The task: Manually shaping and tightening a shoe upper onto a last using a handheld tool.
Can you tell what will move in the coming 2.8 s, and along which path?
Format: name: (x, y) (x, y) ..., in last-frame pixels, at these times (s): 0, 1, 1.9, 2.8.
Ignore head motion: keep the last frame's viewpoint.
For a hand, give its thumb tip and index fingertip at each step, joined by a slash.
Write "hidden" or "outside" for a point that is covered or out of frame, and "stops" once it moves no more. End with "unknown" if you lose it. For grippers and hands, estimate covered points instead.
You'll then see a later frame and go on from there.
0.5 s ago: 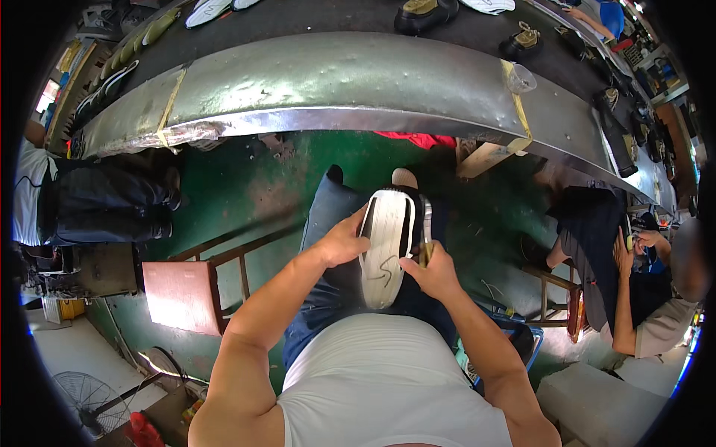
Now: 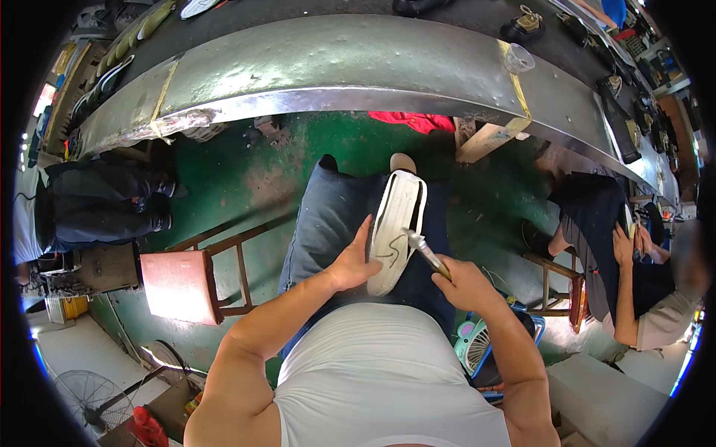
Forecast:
metal lasting pliers: (430, 256) (420, 219) (436, 252) (426, 237)
left hand: (379, 265)/(368, 216) (383, 228)/(384, 200) (364, 263)/(365, 210) (386, 226)/(380, 223)
right hand: (435, 278)/(437, 263) (425, 239)/(429, 243) (430, 268)/(425, 266) (433, 253)/(434, 229)

